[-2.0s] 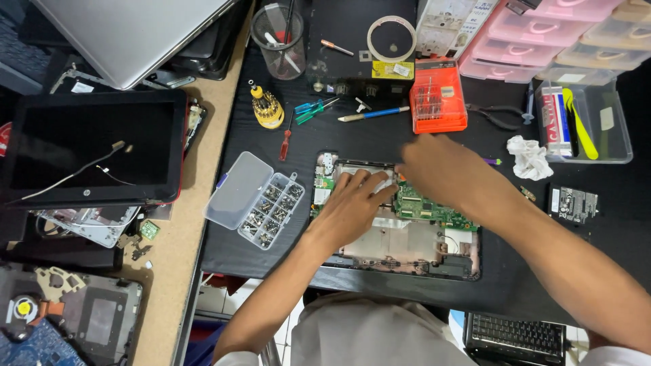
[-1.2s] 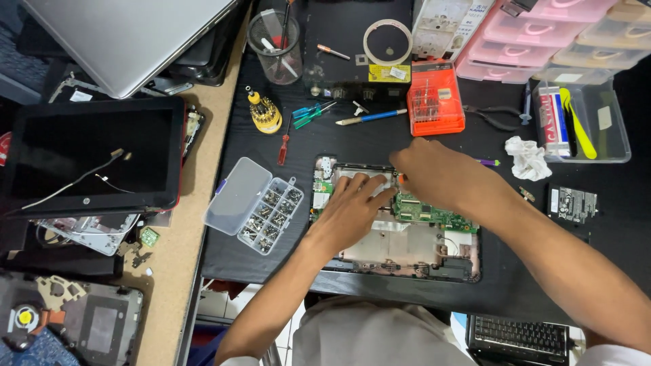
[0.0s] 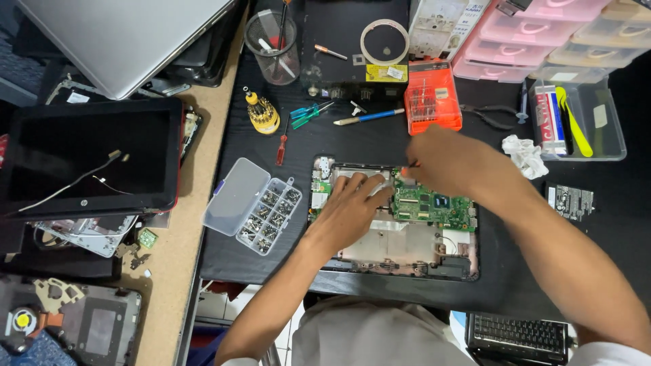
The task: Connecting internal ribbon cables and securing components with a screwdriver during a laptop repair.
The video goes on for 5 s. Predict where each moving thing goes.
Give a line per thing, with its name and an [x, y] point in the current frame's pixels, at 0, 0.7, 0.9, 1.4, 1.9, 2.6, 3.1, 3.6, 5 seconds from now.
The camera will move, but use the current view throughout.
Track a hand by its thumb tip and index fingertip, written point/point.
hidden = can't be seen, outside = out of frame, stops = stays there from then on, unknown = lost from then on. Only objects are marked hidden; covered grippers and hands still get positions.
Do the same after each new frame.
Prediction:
orange and black screwdriver: [409, 170] [434, 175] [426, 175] [422, 172] [405, 174] [396, 173] [405, 173] [403, 173] [426, 181]
right hand: [414, 173]/[418, 172] [427, 185]/[427, 176] [422, 183]/[424, 177] [415, 177]/[421, 172] [404, 177]/[403, 178] [399, 167]/[401, 164] [397, 178]/[401, 159] [401, 169]/[402, 159] [422, 192]/[423, 173]

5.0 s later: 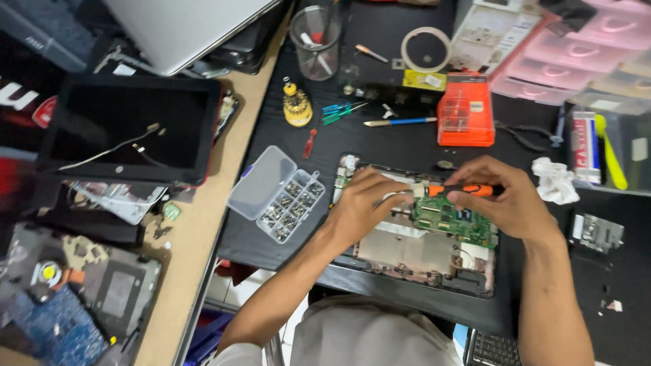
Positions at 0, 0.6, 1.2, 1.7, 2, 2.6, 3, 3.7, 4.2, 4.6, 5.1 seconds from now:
orange and black screwdriver: [456, 190] [446, 183] [426, 183] [425, 186] [415, 175] [337, 163] [322, 165] [331, 155] [342, 150] [344, 152] [347, 151]
left hand: [407, 200]/[410, 190] [298, 196]/[300, 192] [315, 210]/[301, 186] [317, 206]/[305, 184] [318, 204]/[304, 185] [316, 202]/[307, 190] [316, 201]/[307, 191] [313, 202]/[304, 191] [312, 192]/[302, 187] stops
right hand: [450, 200]/[454, 182] [440, 186]/[448, 174] [422, 185]/[429, 179] [421, 188]/[433, 183] [410, 177]/[429, 164] [335, 172]/[344, 142] [322, 172]/[318, 144] [329, 163]/[335, 132] [338, 148]/[353, 127] [339, 149]/[354, 129] [343, 148]/[359, 129]

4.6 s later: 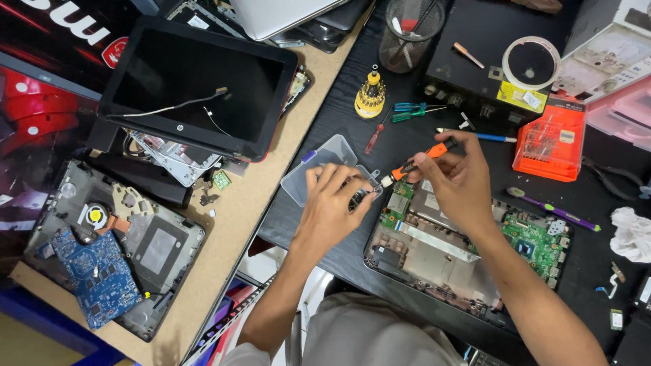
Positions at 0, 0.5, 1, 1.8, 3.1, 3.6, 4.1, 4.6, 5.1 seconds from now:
orange and black screwdriver: [419, 161] [423, 160] [421, 164] [426, 166] [526, 197] [511, 211] [437, 192] [431, 190] [517, 217]
left hand: [372, 193]/[368, 192] [372, 193]/[370, 193] [374, 196]/[371, 196] [375, 201]/[375, 201] [467, 216]/[465, 221] [471, 220]/[474, 222] [396, 201]/[397, 197] [385, 201]/[385, 202] [446, 208]/[445, 204]
right hand: [417, 157]/[436, 138] [422, 156]/[441, 139] [417, 162]/[438, 148] [421, 160]/[443, 155] [545, 183]/[550, 192] [520, 194]/[523, 212] [436, 176]/[452, 191] [430, 179]/[447, 188] [514, 212]/[527, 208]

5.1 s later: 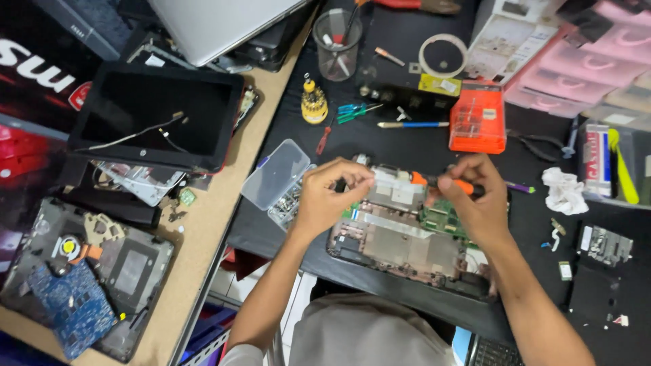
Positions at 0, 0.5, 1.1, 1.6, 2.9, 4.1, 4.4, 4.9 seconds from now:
orange and black screwdriver: [444, 184] [482, 201] [489, 205] [493, 202] [489, 199] [509, 176] [475, 177] [459, 177]
left hand: [375, 182]/[372, 177] [424, 187]/[423, 180] [426, 192]/[422, 190] [423, 188]/[415, 184] [427, 189]/[411, 191] [398, 194]/[423, 195] [407, 198]/[420, 203] [411, 199]/[420, 204]
right hand: [439, 179]/[452, 175] [484, 203]/[505, 192] [487, 206]/[512, 196] [490, 202]/[513, 194] [485, 197]/[511, 190] [498, 185]/[546, 176] [466, 182]/[500, 171] [451, 183]/[479, 169]

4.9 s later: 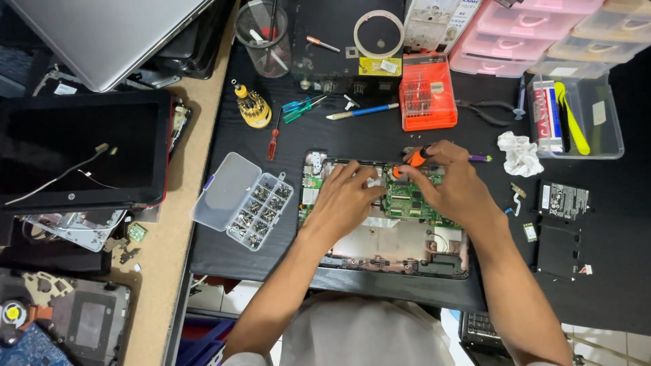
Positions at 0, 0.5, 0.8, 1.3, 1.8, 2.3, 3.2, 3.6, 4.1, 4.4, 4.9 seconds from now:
orange and black screwdriver: [411, 163] [393, 170] [389, 173] [389, 174] [388, 174] [388, 174] [423, 165] [410, 166] [390, 172] stops
right hand: [406, 170]/[429, 153] [400, 173]/[388, 162] [401, 173]/[395, 166] [413, 175]/[409, 171] [404, 175]/[395, 166] [402, 173]/[398, 167] [416, 168]/[425, 160] [409, 171]/[420, 163] [398, 173]/[405, 173] [390, 165]/[395, 156] [390, 169]/[394, 160]

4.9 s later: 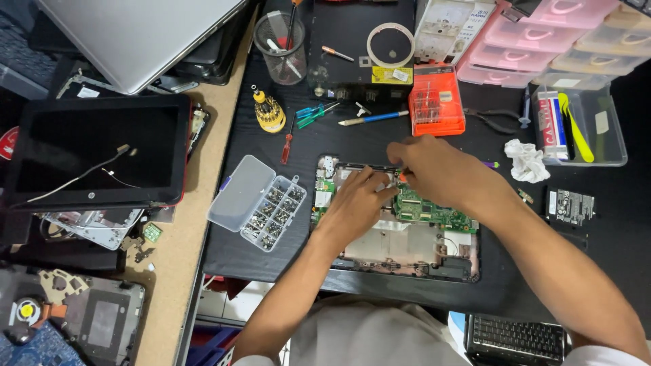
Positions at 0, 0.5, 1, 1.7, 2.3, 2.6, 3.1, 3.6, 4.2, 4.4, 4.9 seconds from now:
orange and black screwdriver: [403, 176] [405, 175] [449, 165] [428, 178] [386, 158] [345, 156] [297, 168] [288, 176] [288, 175] [282, 179] [283, 178]
left hand: [377, 198]/[394, 194] [376, 196]/[394, 194] [386, 190]/[390, 177] [293, 183]/[292, 174] [282, 190]/[290, 178] [259, 198]/[274, 188] [273, 201]/[285, 194] stops
right hand: [403, 171]/[406, 163] [405, 165]/[413, 161] [435, 165]/[441, 160] [422, 175]/[421, 175] [379, 165]/[387, 152] [340, 166]/[355, 145] [303, 178]/[300, 152] [295, 186]/[292, 167] [296, 186]/[291, 167] [283, 187]/[277, 172] [285, 187]/[279, 172]

